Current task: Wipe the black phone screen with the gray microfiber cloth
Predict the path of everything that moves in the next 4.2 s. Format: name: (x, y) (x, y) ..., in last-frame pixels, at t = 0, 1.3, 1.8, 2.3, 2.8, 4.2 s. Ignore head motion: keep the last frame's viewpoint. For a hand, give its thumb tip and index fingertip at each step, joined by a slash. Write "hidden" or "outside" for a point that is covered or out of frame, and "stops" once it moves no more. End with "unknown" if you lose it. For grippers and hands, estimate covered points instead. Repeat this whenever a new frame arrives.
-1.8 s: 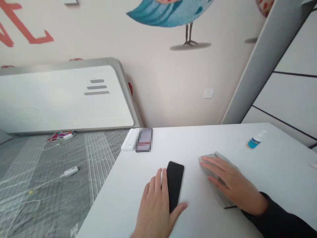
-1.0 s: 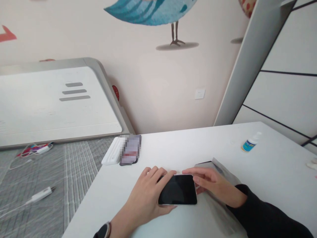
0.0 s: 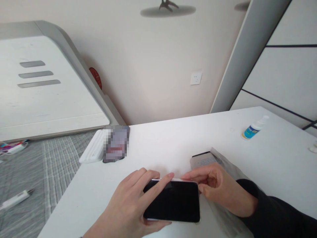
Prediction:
black smartphone with rounded corners: (171, 200) (165, 183) (167, 184) (166, 185) (168, 189) hidden
clear phone case: (171, 199) (166, 181) (167, 182) (167, 182) (169, 184) (166, 167)
left hand: (162, 213)/(171, 176) (161, 193)/(161, 159) (161, 191)/(162, 161) (160, 191)/(162, 162) (164, 201)/(166, 163) unknown
right hand: (188, 190)/(177, 184) (189, 193)/(175, 173) (195, 201)/(179, 177) (194, 203)/(177, 177) (194, 204)/(181, 181) (224, 190)/(211, 177)

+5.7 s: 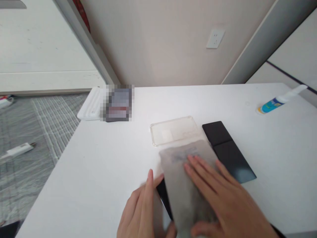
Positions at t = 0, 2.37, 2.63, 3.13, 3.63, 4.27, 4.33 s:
black smartphone with rounded corners: (164, 197) hidden hidden hidden (198, 169) (210, 163) (170, 197)
gray microfiber cloth: (191, 185) (203, 178) (187, 181) (192, 181) (181, 187) (187, 183) (190, 176)
right hand: (183, 226)/(181, 176) (190, 202)/(183, 173) (187, 202)/(176, 178) (189, 199)/(178, 173) (180, 219)/(166, 193) (171, 227)/(168, 184) (173, 227)/(176, 173)

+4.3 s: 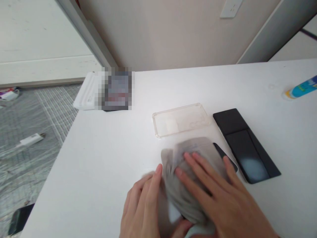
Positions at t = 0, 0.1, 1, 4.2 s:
black smartphone with rounded corners: (223, 157) (176, 193) (175, 195) hidden
gray microfiber cloth: (196, 178) (199, 172) (209, 186) (202, 166)
right hand: (177, 223)/(173, 178) (179, 224)/(182, 167) outside/(188, 189) (198, 190)/(189, 165)

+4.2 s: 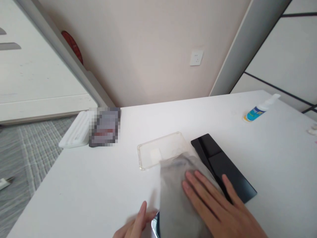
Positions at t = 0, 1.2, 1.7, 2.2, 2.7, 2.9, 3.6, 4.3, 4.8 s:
black smartphone with rounded corners: hidden hidden hidden (157, 227) (194, 189) (167, 237) (198, 189) (208, 188) outside
gray microfiber cloth: (188, 198) hidden hidden (189, 217) (172, 232) (193, 211) (171, 218) (182, 217) (189, 209)

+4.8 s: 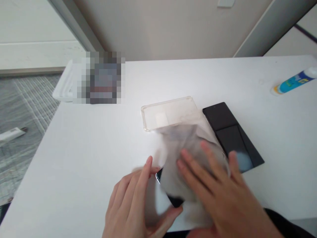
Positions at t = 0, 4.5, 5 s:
gray microfiber cloth: (191, 167) (187, 172) (191, 173)
right hand: (182, 220)/(181, 160) (194, 201)/(184, 164) (185, 219)/(188, 161)

